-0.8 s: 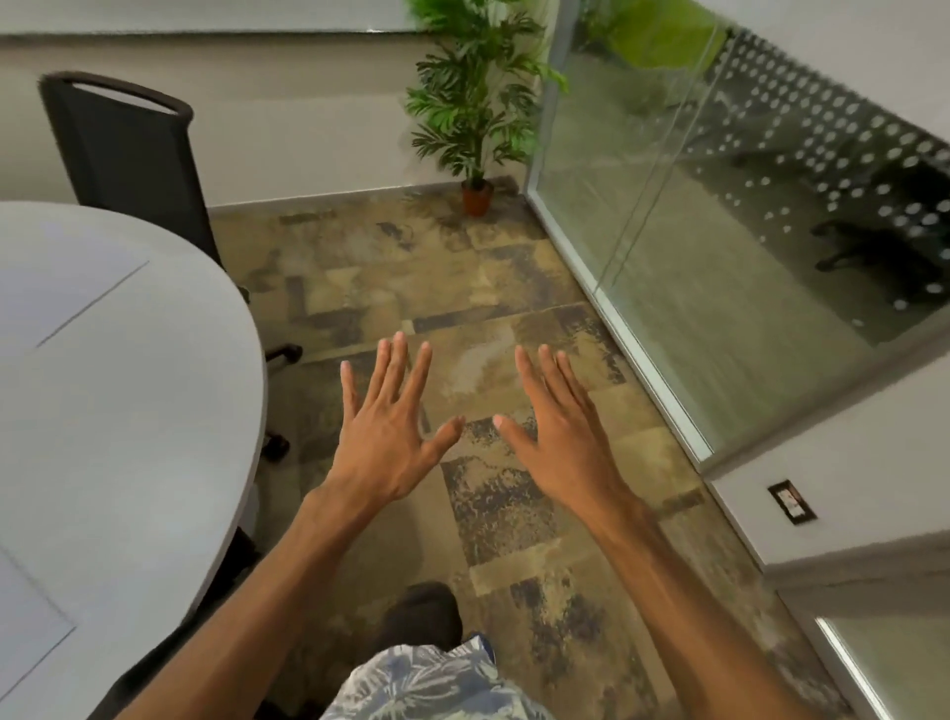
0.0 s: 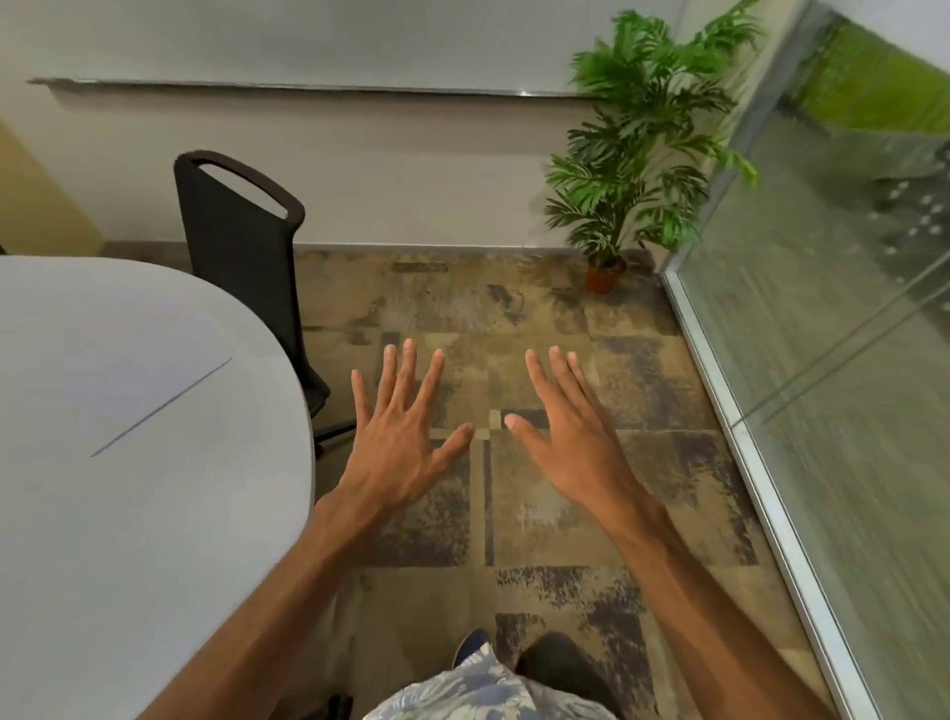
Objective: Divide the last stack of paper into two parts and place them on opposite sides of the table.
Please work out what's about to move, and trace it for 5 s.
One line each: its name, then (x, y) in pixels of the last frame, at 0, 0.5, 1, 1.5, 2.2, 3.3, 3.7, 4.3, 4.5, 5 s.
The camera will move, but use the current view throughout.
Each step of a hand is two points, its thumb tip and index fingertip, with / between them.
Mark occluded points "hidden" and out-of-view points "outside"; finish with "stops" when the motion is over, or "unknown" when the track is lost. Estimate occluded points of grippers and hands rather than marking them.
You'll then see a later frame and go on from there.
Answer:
left hand: (472, 421)/(437, 347) (440, 251)/(401, 211) (385, 152)/(341, 126) (295, 93)/(251, 77) (200, 72)/(152, 67) (22, 94)/outside outside outside outside outside
right hand: (510, 415)/(537, 347) (473, 242)/(480, 205) (415, 150)/(413, 124) (322, 89)/(319, 71) (210, 62)/(195, 49) (4, 81)/outside outside outside outside outside

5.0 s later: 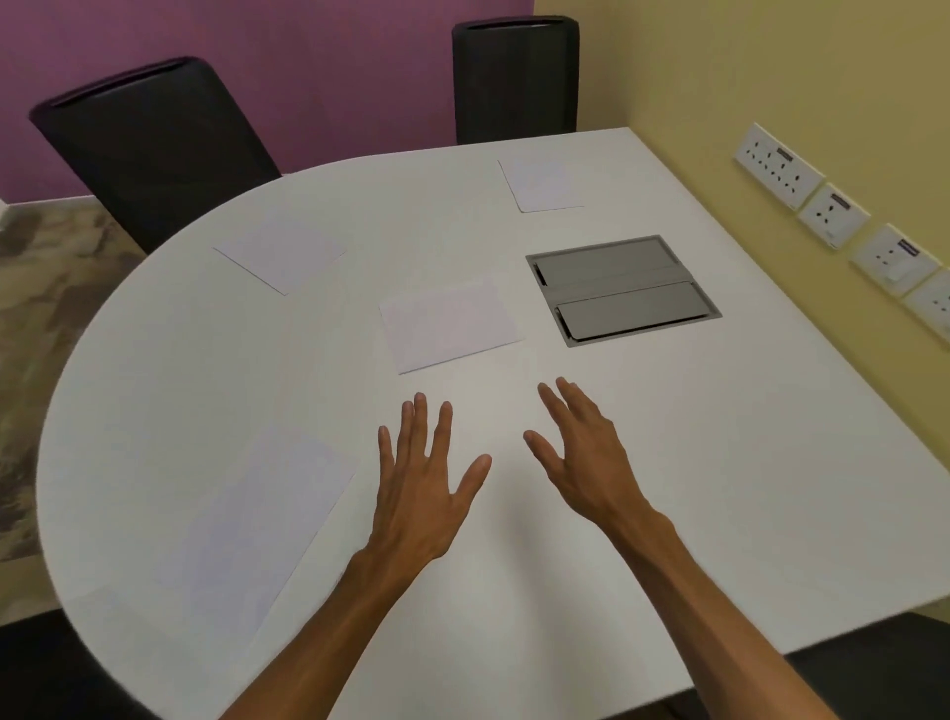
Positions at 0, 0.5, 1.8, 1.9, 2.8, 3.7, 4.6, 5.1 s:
thin stack of white paper: (450, 322) (450, 322) (450, 324) (451, 324) (470, 323) (540, 367) (708, 454) (709, 489)
left hand: (482, 460)/(442, 399) (432, 353)/(401, 335) (397, 360)/(394, 360) (399, 360)/(396, 361) (401, 347)/(393, 347) (497, 390)/(495, 391) (665, 466)/(657, 463) (675, 487)/(664, 484)
right hand: (532, 430)/(546, 382) (501, 342)/(513, 327) (514, 335)/(517, 331) (515, 335)/(516, 333) (526, 368)/(529, 361) (572, 444)/(581, 422) (814, 522)/(818, 519) (807, 543)/(808, 535)

